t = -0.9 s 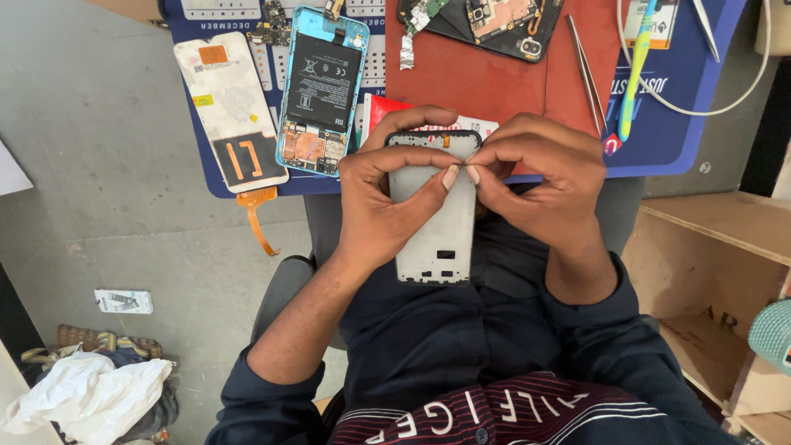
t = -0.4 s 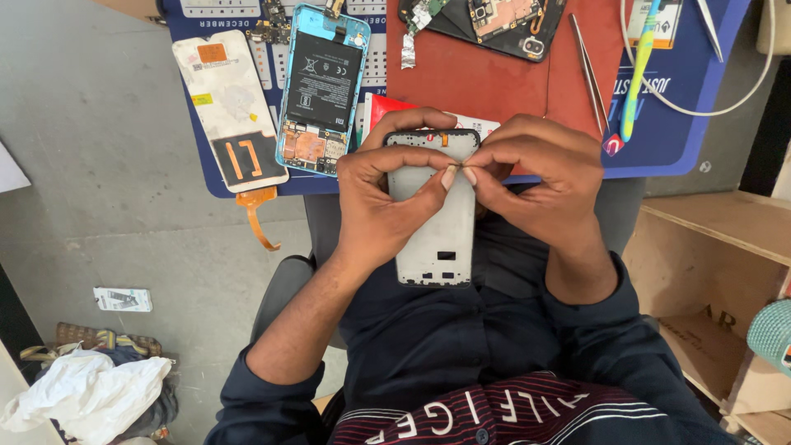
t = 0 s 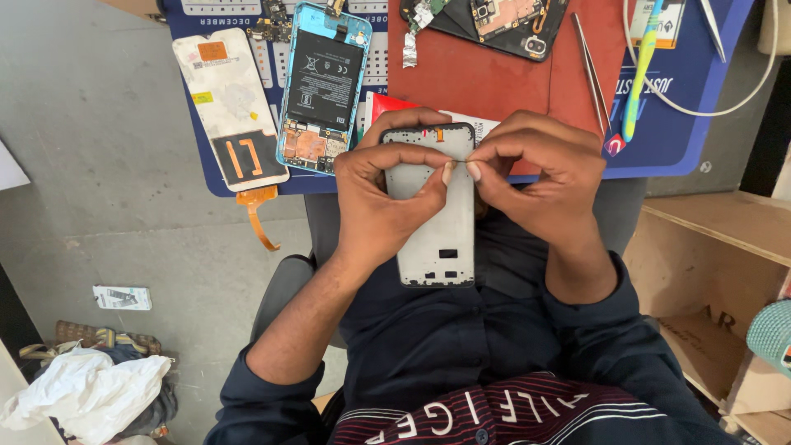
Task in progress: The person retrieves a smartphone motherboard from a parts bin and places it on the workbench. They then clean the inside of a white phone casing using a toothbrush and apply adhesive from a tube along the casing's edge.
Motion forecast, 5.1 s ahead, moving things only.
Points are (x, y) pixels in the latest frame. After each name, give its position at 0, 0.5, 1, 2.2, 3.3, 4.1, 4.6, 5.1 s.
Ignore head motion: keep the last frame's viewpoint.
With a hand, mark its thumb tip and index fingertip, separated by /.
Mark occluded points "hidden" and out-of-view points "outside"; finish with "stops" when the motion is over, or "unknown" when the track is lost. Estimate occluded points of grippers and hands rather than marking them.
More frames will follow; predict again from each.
white phone casing with black rim: (434, 205) (434, 208) (440, 211) (438, 212) (440, 217) stops
left hand: (447, 176)/(452, 161) (451, 173)/(456, 162) (464, 185)/(415, 91) (459, 175)/(457, 121) (449, 157)/(457, 140) (450, 160)/(459, 146) stops
right hand: (470, 160)/(476, 148) (472, 158)/(478, 149) (483, 142)/(492, 131) (467, 149)/(477, 136) (467, 158)/(475, 143) (475, 158)/(479, 141) (482, 159)/(485, 140) (474, 159)/(481, 141)

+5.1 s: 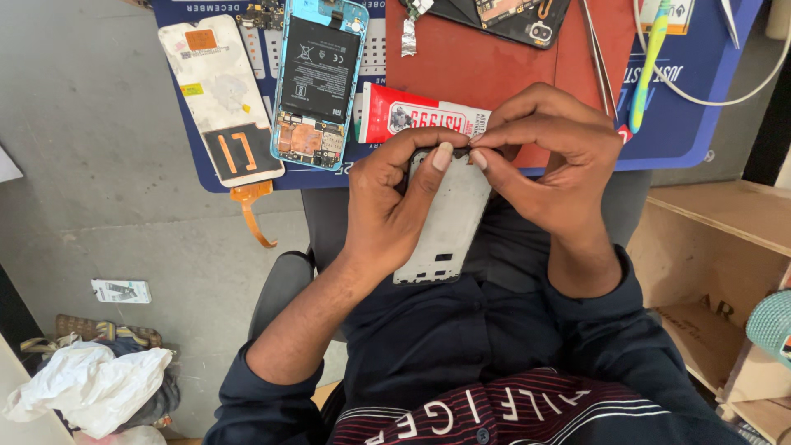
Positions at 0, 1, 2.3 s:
left hand: (447, 152)/(462, 138) (420, 150)/(454, 143) (448, 161)/(460, 136)

